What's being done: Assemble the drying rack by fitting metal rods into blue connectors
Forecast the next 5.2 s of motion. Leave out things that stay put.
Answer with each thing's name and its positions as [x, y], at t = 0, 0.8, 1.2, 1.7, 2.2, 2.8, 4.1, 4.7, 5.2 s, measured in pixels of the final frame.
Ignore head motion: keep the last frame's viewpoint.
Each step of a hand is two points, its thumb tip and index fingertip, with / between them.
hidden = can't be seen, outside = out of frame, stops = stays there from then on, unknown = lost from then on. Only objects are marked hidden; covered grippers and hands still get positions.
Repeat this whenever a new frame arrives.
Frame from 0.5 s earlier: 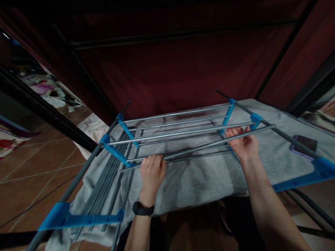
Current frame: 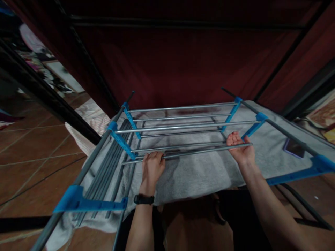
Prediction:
gray metal rod: [186, 154] [186, 162] [190, 162] [188, 160] [185, 159] stops
left hand: [163, 157]/[164, 158] [178, 166]/[175, 165] [179, 165]/[176, 167] [171, 163]/[169, 163] [171, 162]/[170, 161] [170, 163]/[169, 161] [172, 159]/[170, 157] [175, 163]/[171, 162] [174, 162]/[170, 162]
right hand: [246, 137]/[241, 134] [236, 155]/[239, 153] [244, 156]/[243, 153] [240, 155]/[241, 152] [235, 155]/[236, 151] [234, 156]/[234, 152] [235, 153]/[239, 152] [238, 151]/[245, 154] [235, 152]/[237, 150]

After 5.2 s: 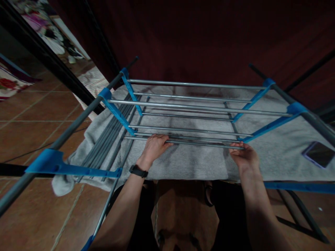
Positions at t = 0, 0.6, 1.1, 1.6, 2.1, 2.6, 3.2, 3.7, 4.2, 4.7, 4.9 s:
left hand: [172, 144]/[168, 143] [169, 146]/[167, 147] [169, 143]/[166, 143] [167, 144]/[165, 143] [169, 142]/[165, 142] [167, 144]/[165, 144] [171, 143]/[166, 143] [169, 140]/[164, 139] [165, 141]/[164, 140] stops

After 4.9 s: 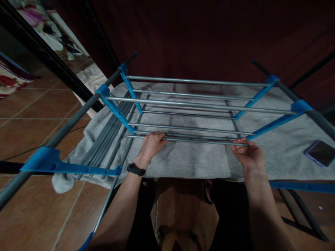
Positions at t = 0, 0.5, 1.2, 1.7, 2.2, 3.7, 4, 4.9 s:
gray metal rod: [186, 141] [181, 138] [184, 140] [184, 140] [184, 140] [181, 136] [179, 135] [186, 134]
left hand: [166, 140]/[165, 141] [165, 137]/[164, 137] [163, 138]/[162, 138] [163, 138]/[163, 139] [164, 138]/[164, 140] [161, 135]/[162, 135] [160, 133]/[160, 134] [158, 130]/[159, 131]
right hand: [244, 143]/[247, 140] [239, 143]/[243, 140] [242, 143]/[245, 139] [244, 144]/[247, 140] [242, 144]/[246, 139] [240, 140]/[241, 137] [240, 137]/[241, 136] [251, 136]/[251, 139]

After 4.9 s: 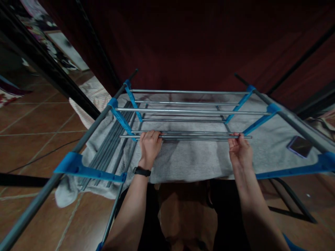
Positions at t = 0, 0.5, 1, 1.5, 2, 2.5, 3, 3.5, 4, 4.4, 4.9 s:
gray metal rod: [185, 137] [182, 131] [179, 131] [182, 132] [187, 128] [187, 131] [186, 133] [188, 133] [191, 133] [189, 132] [195, 135]
left hand: [160, 135]/[161, 137] [159, 130]/[159, 132] [159, 129]/[158, 130] [159, 131]/[157, 132] [165, 124]/[162, 128] [165, 125]/[164, 129] [160, 128]/[158, 133] [159, 128]/[157, 132] [161, 128]/[159, 132] [163, 126]/[161, 130] [170, 129]/[168, 133]
right hand: [240, 135]/[241, 137] [244, 122]/[243, 124] [235, 126]/[235, 126] [237, 123]/[235, 122] [240, 125]/[238, 126] [239, 129]/[238, 127] [233, 128]/[234, 129] [236, 130]/[237, 130] [238, 133]/[240, 132] [239, 135]/[242, 132] [249, 139]/[250, 135]

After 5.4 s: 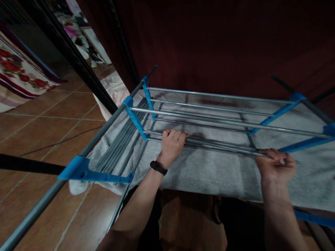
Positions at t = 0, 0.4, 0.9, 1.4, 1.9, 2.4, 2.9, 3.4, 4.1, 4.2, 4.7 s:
left hand: [185, 136]/[184, 139] [184, 135]/[182, 138] [181, 133]/[179, 136] [178, 131]/[178, 131] [177, 131]/[178, 130] [176, 131]/[177, 129] [177, 130]/[176, 130] [176, 130]/[176, 130] stops
right hand: [288, 160]/[285, 162] [285, 159]/[282, 160] [280, 153]/[280, 153] [276, 148]/[276, 147] [267, 148]/[272, 146] [271, 152]/[274, 151] [274, 152]/[277, 151] [272, 153]/[276, 151] [274, 154]/[275, 156] [274, 153]/[276, 155] [274, 149]/[275, 146]

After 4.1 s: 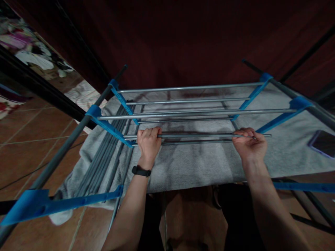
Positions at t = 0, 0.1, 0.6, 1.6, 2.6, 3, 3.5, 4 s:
right hand: [254, 136]/[255, 137] [253, 135]/[255, 136] [253, 131]/[253, 129] [246, 134]/[251, 128] [250, 134]/[252, 128] [249, 133]/[252, 126] [249, 133]/[252, 127] [251, 135]/[255, 130]

